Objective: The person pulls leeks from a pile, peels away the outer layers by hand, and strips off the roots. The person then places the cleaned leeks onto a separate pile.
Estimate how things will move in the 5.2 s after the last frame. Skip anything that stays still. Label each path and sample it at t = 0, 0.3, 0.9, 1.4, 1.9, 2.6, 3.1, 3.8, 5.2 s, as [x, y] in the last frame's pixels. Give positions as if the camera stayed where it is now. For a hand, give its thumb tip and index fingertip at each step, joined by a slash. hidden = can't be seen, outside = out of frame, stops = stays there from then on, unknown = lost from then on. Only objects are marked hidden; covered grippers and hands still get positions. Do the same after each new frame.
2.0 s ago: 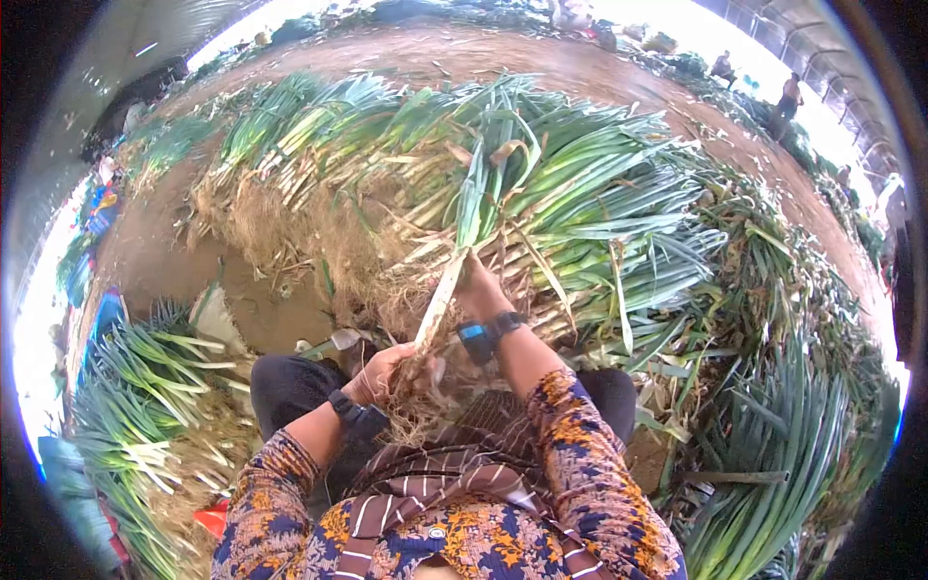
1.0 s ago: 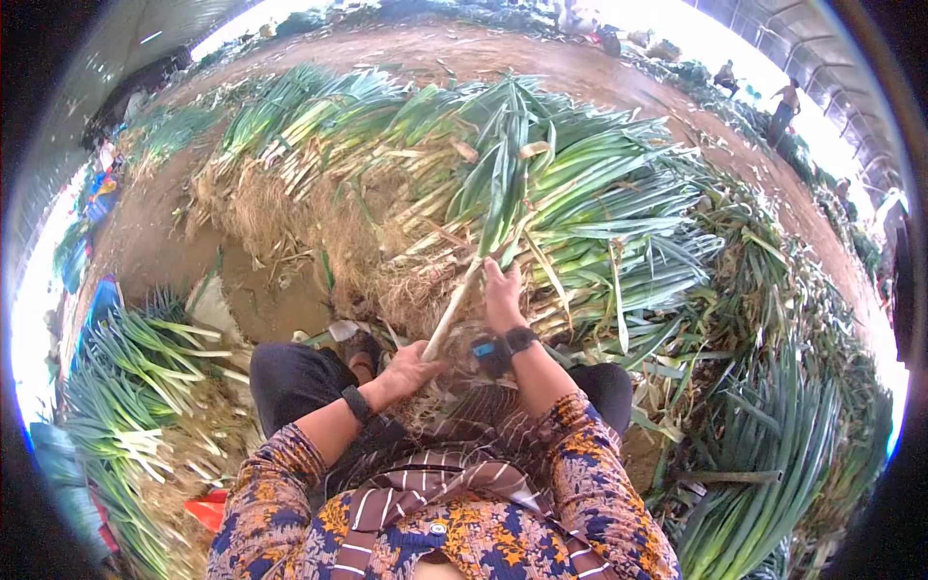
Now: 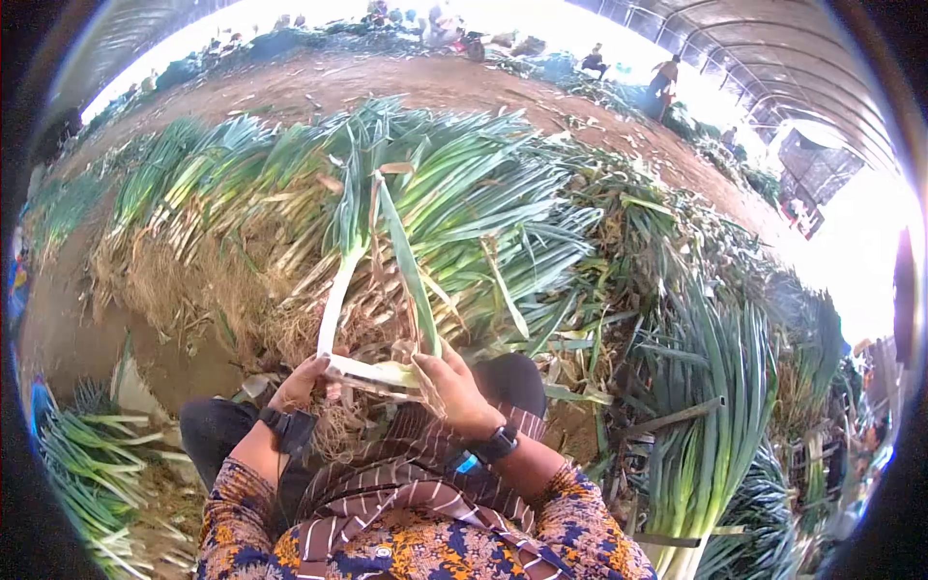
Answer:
large leek with white stalk: [351, 255] [351, 257] [357, 261] [350, 272] [351, 266] [337, 264] [324, 298] [300, 300] [336, 282]
outer leek layer with withered leaves: [428, 336] [435, 353] [458, 347] [470, 341] [527, 394] hidden hidden hidden hidden
left hand: [324, 360]/[344, 357] [321, 359]/[338, 356] [340, 377]/[351, 361] [338, 357]/[358, 368] [367, 307]/[372, 323] [360, 322]/[353, 328] [330, 363]/[335, 370] [296, 367]/[297, 377] [344, 405]/[331, 398]
right hand: [417, 358]/[409, 336] [422, 372]/[415, 344] [445, 356]/[441, 336] [458, 359]/[454, 340] [527, 419]/[516, 392] [574, 282]/[575, 287] [336, 310]/[320, 313] [375, 403]/[373, 395] [332, 304]/[328, 316]

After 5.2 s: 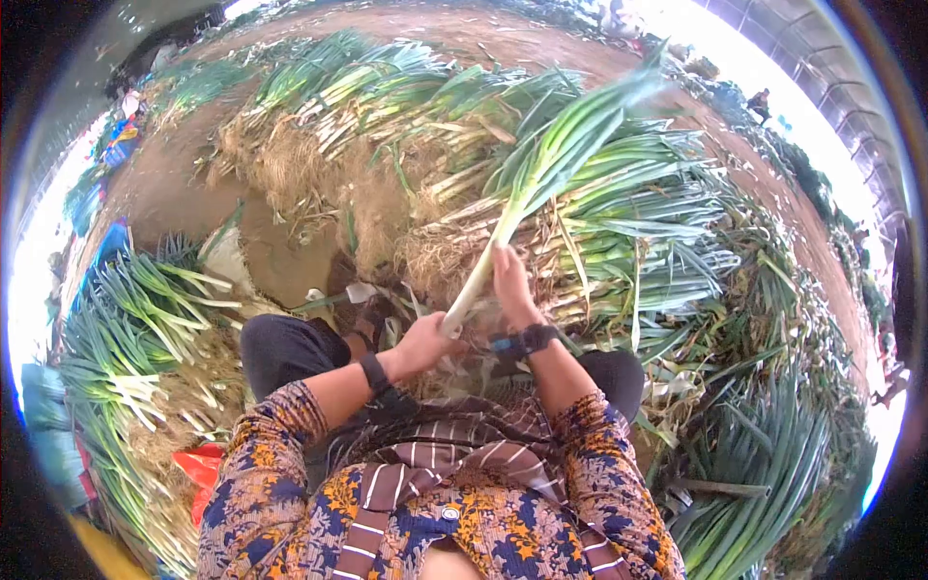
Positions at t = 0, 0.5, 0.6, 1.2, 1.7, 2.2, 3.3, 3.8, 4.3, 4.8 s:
large leek with white stalk: [508, 225] [512, 240] [512, 241] [515, 235] [514, 235] [508, 235] [538, 242] [568, 233] [548, 251] [564, 250]
green leek leaf with white sheath: hidden hidden hidden hidden hidden hidden [567, 236] [491, 243] [726, 298] hidden
left hand: [467, 345]/[454, 333] [449, 336]/[456, 337] [449, 341]/[455, 340] [449, 328]/[455, 329] [436, 342]/[442, 339] [420, 361]/[427, 354] [427, 356]/[435, 330] [469, 340]/[478, 319] [460, 335]/[473, 327] [470, 339]/[478, 338]
right hand: [497, 244]/[485, 254] [456, 327]/[450, 334] [454, 330]/[449, 337] [453, 379]/[444, 379] [525, 256]/[524, 256] [515, 228]/[507, 236] [542, 234]/[556, 225] [463, 258]/[472, 251] [730, 272]/[720, 274] [588, 278]/[576, 285]

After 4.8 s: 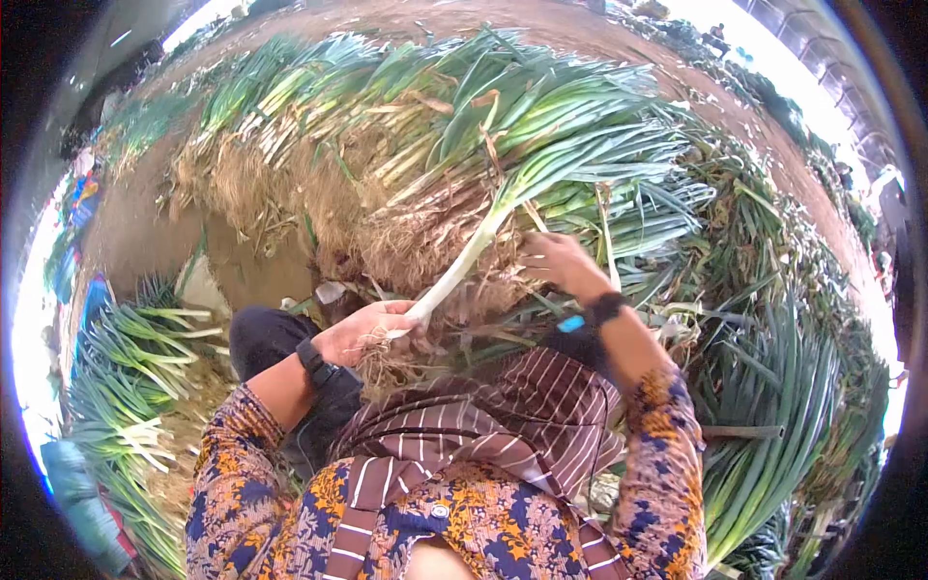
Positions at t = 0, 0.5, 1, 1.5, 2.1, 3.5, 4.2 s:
large leek with white stalk: [502, 209] [485, 213] [481, 217] [477, 219] [466, 219] [466, 217] [487, 223]
left hand: [416, 322]/[428, 319] [392, 329]/[405, 322] [393, 332]/[406, 320] [380, 332]/[379, 333] [376, 313]/[381, 309] [379, 312]/[383, 312] [405, 330]/[404, 312]
right hand: [539, 234]/[531, 244] [474, 247]/[465, 250] [453, 264]/[445, 272] [418, 350]/[423, 347] [423, 276]/[422, 280] [449, 293]/[453, 290] [509, 191]/[488, 184]

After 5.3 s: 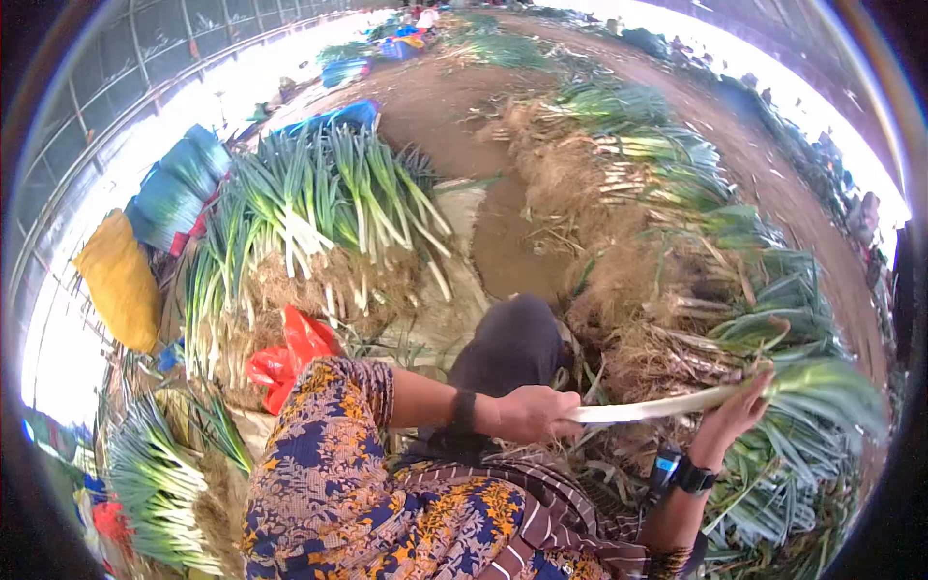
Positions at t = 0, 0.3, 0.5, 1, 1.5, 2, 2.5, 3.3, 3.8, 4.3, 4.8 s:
large leek with white stalk: [742, 390] [568, 105] [391, 81] [428, 203] hidden hidden hidden hidden hidden hidden hidden
thin leek with sparse leaves: hidden hidden hidden hidden hidden [768, 422] [789, 500] [760, 549] stops
leek with brown-skinned stalk: hidden hidden hidden hidden hidden hidden hidden [758, 412] [751, 429] [731, 423] [739, 407]
narrow green leek leaf: hidden hidden hidden hidden hidden hidden hidden hidden hidden [752, 425] [743, 455]
left hand: [569, 431]/[568, 415] [514, 307]/[517, 316] [420, 206]/[423, 217] [507, 272]/[508, 273] [693, 362]/[692, 357] [683, 384]/[683, 382] [688, 457]/[690, 445] [697, 364]/[698, 354] [677, 435]/[677, 418] [640, 449]/[646, 429] [647, 432]/[650, 411]
right hand: [766, 364]/[762, 361] [599, 243]/[612, 206] [606, 326]/[604, 318] [702, 420]/[703, 420] [740, 396]/[737, 403] [765, 417]/[765, 424] [802, 501]/[806, 503] [746, 438]/[743, 435] [753, 419]/[747, 419] [728, 416]/[728, 429] [698, 459]/[687, 466]

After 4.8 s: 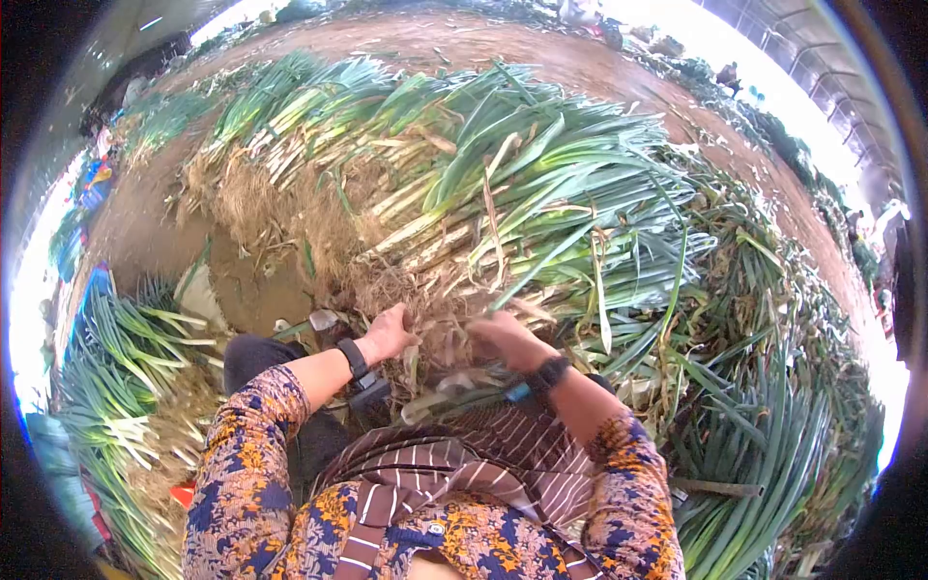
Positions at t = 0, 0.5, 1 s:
leek with brown-skinned stalk: [486, 244] [485, 254] [482, 262]
narrow green leek leaf: [525, 278] [637, 274] hidden
left hand: [418, 341]/[405, 322] [421, 342]/[416, 330] [424, 358]/[421, 349]
right hand: [475, 324]/[477, 336] [619, 297]/[625, 287] [484, 266]/[479, 270]

